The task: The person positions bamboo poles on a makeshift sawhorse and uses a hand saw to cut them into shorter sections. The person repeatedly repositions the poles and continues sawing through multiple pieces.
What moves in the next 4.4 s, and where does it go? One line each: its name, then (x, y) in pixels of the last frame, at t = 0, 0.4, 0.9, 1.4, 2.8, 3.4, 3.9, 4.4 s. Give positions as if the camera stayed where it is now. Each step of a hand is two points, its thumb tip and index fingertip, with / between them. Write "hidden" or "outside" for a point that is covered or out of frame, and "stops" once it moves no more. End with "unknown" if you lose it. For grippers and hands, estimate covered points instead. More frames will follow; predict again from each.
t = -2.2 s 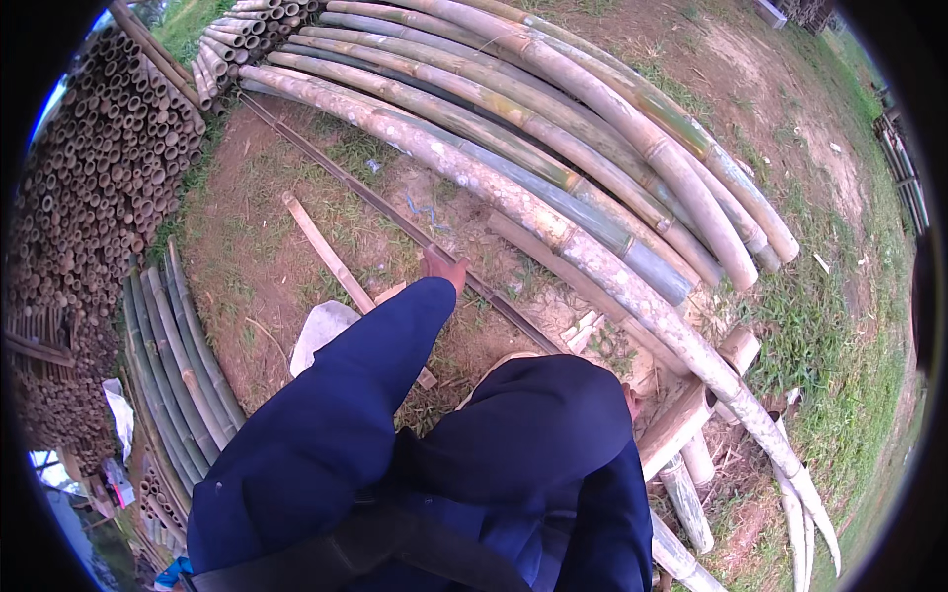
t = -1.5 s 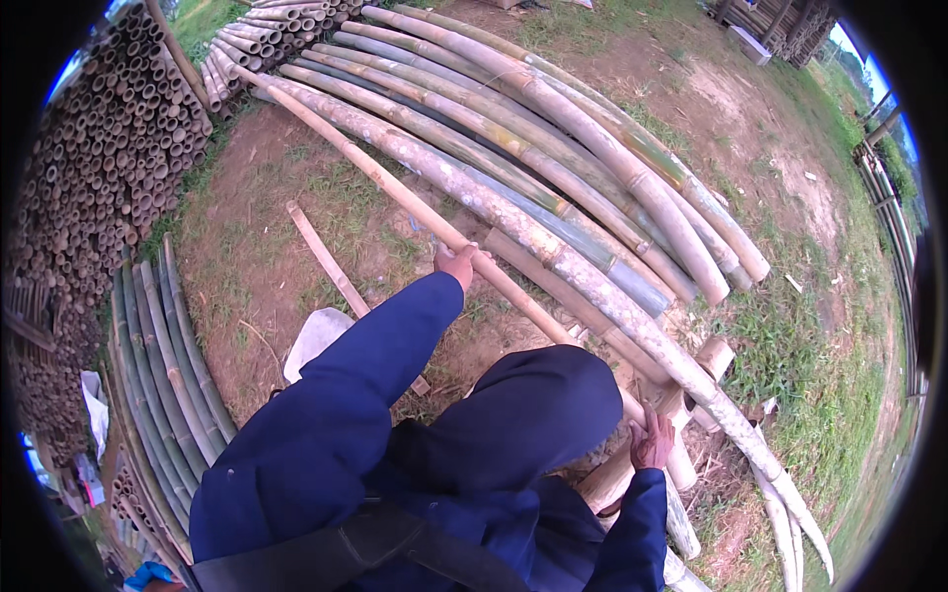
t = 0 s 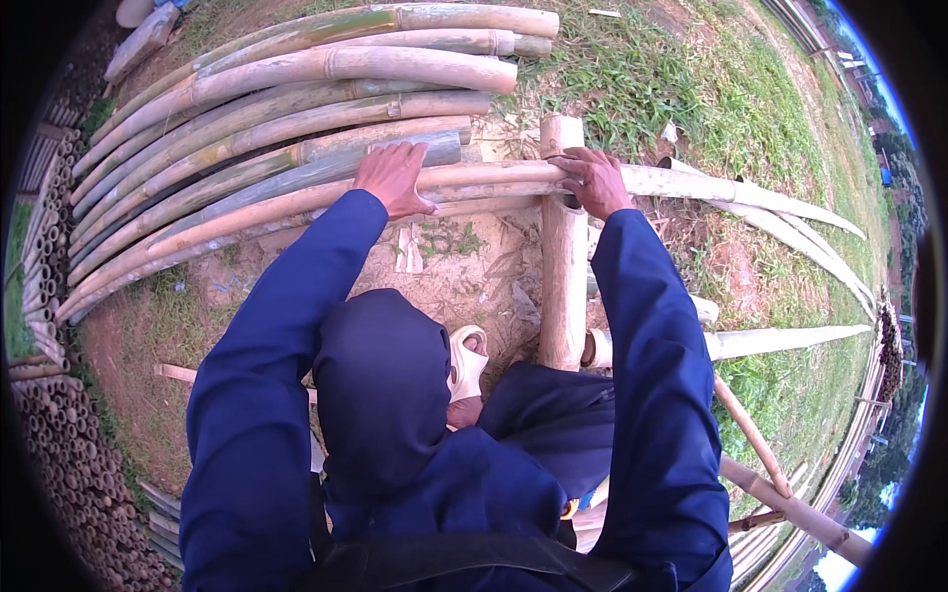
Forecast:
long split bamboo strip: (318, 197) (356, 192) (353, 198) (305, 206) (360, 159) (334, 175) (319, 186) (300, 197)
hand saw with orange handle: hidden hidden hidden (645, 368) (591, 464) (589, 446) (665, 498) (626, 325)
left hand: (431, 210)/(421, 145) (445, 205)/(440, 174) (441, 207)/(441, 176) (360, 221)/(366, 180) (352, 195)/(350, 151) (366, 206)/(359, 155) (373, 211)/(364, 172) (374, 211)/(369, 168)
right hand: (563, 185)/(554, 160) (538, 201)/(536, 156) (522, 202)/(520, 169) (445, 194)/(441, 176) (545, 491)/(563, 488) (536, 481)/(541, 477) (630, 550)/(631, 555) (615, 413)/(620, 396)

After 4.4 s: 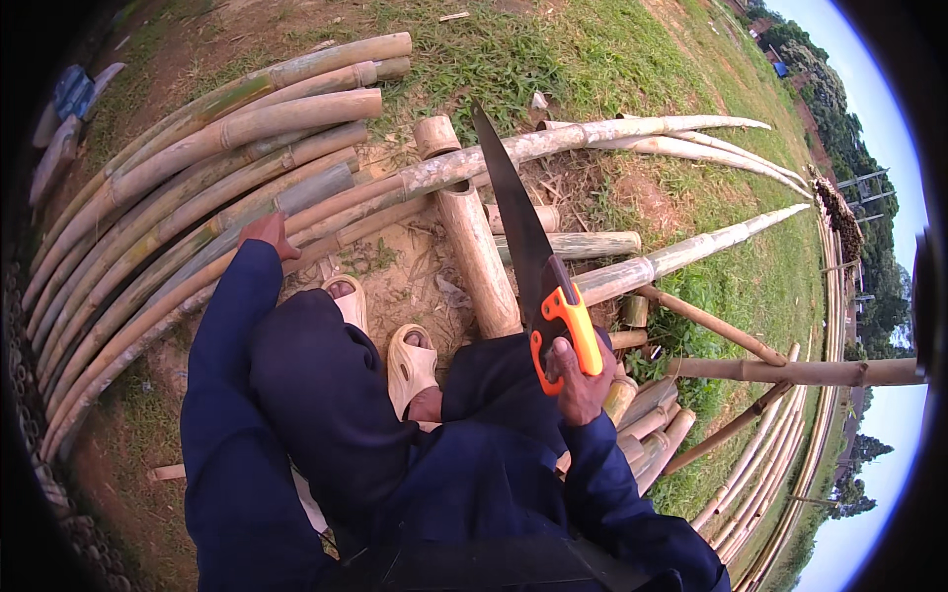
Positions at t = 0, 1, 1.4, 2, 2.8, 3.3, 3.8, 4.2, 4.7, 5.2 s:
long split bamboo strip: (230, 262) (234, 255) (233, 257) (222, 262) (230, 258) (234, 253) (233, 254) (233, 250) (226, 321) (244, 364)
hand saw with orange handle: (533, 259) (449, 253) (455, 257) (416, 163) (459, 276) (456, 273) (461, 284) (423, 191) stops
left hand: (297, 255)/(282, 219) (291, 266)/(278, 229) (293, 261)/(279, 227) (295, 264)/(281, 230) (293, 261)/(280, 226) (290, 262)/(277, 230) (289, 264)/(275, 230) (299, 248)/(281, 218) (298, 306)/(293, 296) (327, 344)/(317, 325)
right hand: (557, 338)/(559, 325) (465, 323)/(471, 323) (469, 322)/(474, 320) (428, 221)/(434, 222) (481, 355)/(483, 335) (483, 349)/(482, 334) (486, 360)/(485, 351) (436, 249)/(439, 252) (445, 243)/(452, 257) (448, 242)/(457, 256)

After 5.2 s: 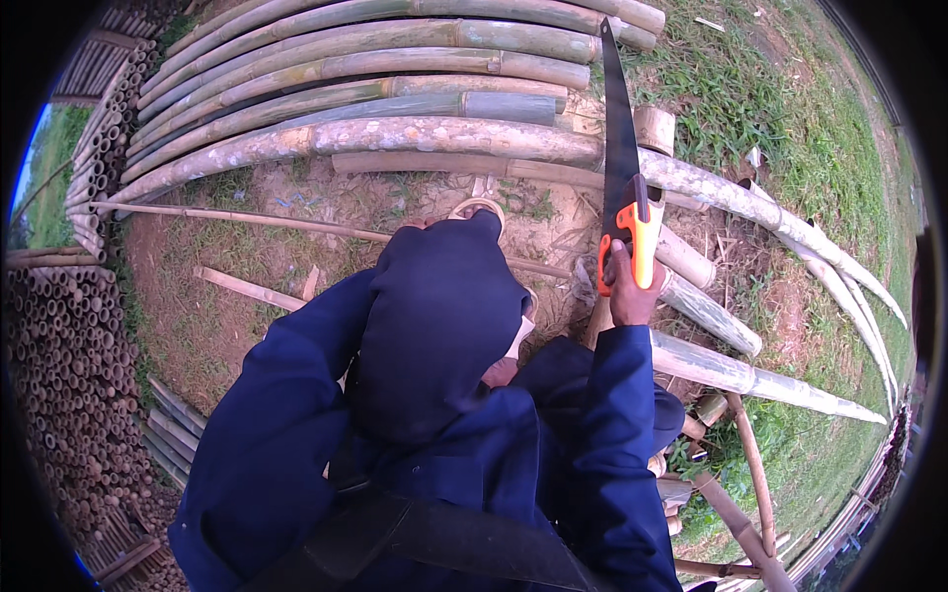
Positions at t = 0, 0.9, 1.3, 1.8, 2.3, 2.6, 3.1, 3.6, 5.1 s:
long split bamboo strip: (348, 231) (518, 230) stops
hand saw with orange handle: (622, 178) (611, 213) (620, 175) (616, 197) (611, 208) (598, 293) (610, 246) (609, 246) (606, 228)
left hand: (439, 253)/(440, 230) (451, 154)/(448, 111) (464, 147)/(451, 112) (464, 124)/(447, 115) (462, 125)/(447, 113) (457, 129)/(440, 118) (473, 135)/(451, 125) (465, 132)/(445, 122) (456, 121)/(441, 107)
right hand: (616, 241)/(615, 259) (588, 284)/(589, 283) (599, 241)/(600, 248) (594, 265)/(595, 268) (585, 281)/(585, 285) (570, 373)/(582, 354) (594, 338)/(602, 323) (585, 332)/(589, 320) (582, 297)/(585, 296)

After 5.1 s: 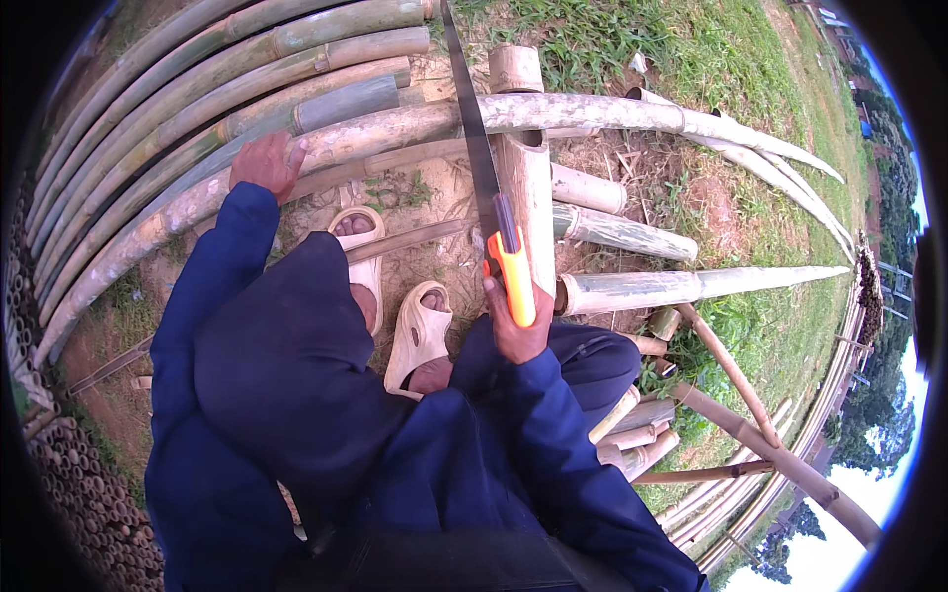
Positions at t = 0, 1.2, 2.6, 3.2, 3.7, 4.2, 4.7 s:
hand saw with orange handle: (490, 200) (506, 270) (503, 288) stops
right hand: (486, 283)/(489, 279) (502, 365)/(509, 344) (499, 367)/(504, 349) (505, 363)/(510, 345) (503, 366)/(510, 340) (500, 366)/(506, 349) (499, 370)/(507, 349)

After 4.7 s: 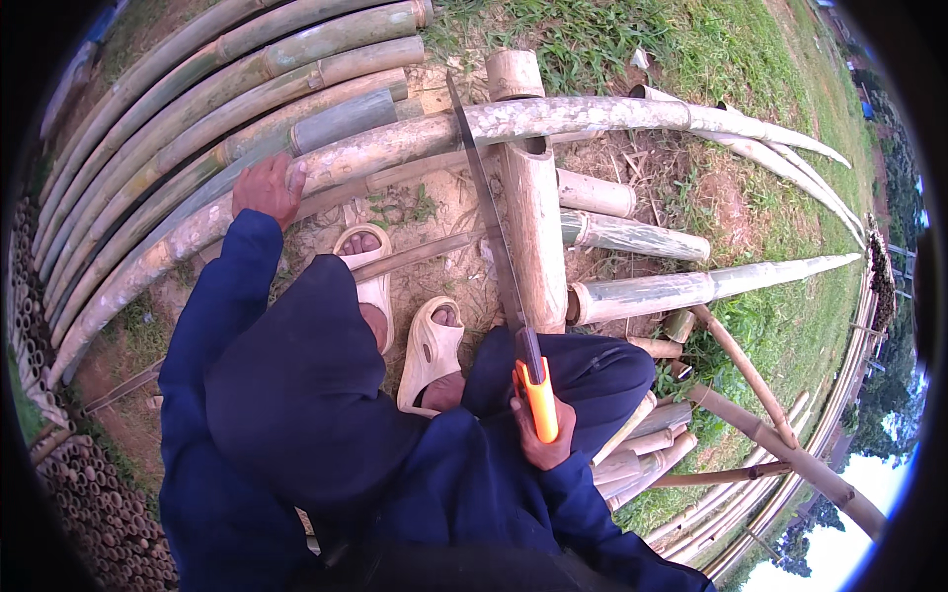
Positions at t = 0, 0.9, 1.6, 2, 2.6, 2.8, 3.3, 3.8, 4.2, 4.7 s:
hand saw with orange handle: (514, 308) (508, 283) (506, 248) (518, 311) (511, 268) (489, 196) (492, 200) stops
right hand: (511, 385)/(518, 363) (507, 361)/(512, 340) (507, 330)/(511, 316) (521, 398)/(528, 373) (509, 349)/(514, 333) (490, 293)/(496, 285) (494, 299)/(498, 293) (492, 298)/(498, 298) (498, 305)/(503, 294) (497, 308)/(503, 301)

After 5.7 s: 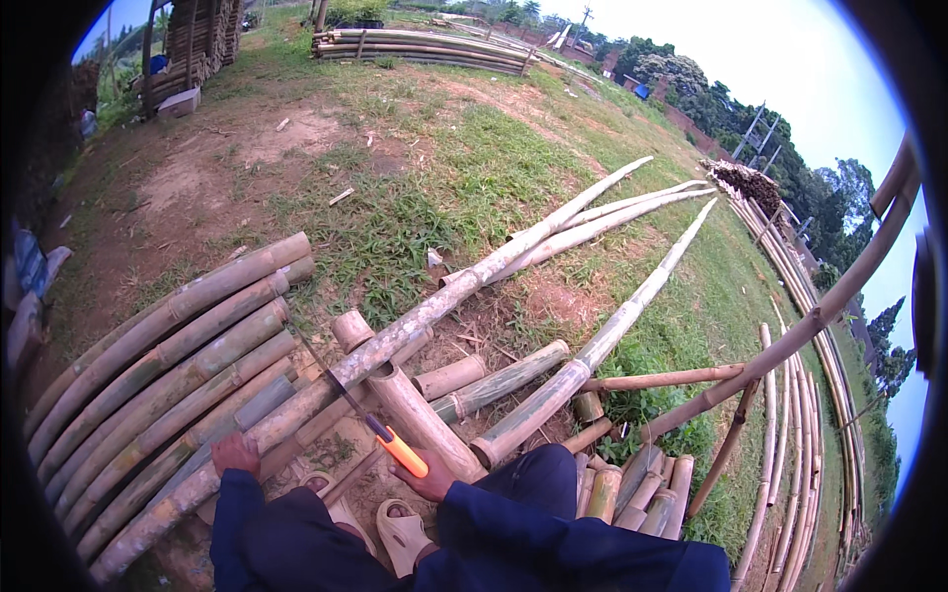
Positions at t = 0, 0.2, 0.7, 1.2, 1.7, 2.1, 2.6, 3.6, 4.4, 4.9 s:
hand saw with orange handle: (363, 414) (361, 420) (366, 420) (368, 416) (366, 421) (377, 431) (381, 433) (414, 468) (351, 402) (352, 402)
right hand: (387, 469)/(396, 466) (389, 472)/(401, 473) (396, 472)/(404, 469) (398, 472)/(409, 472) (392, 472)/(400, 471) (412, 485)/(417, 481) (409, 487)/(413, 482) (448, 522)/(445, 509) (386, 462)/(394, 463) (384, 458)/(392, 459)

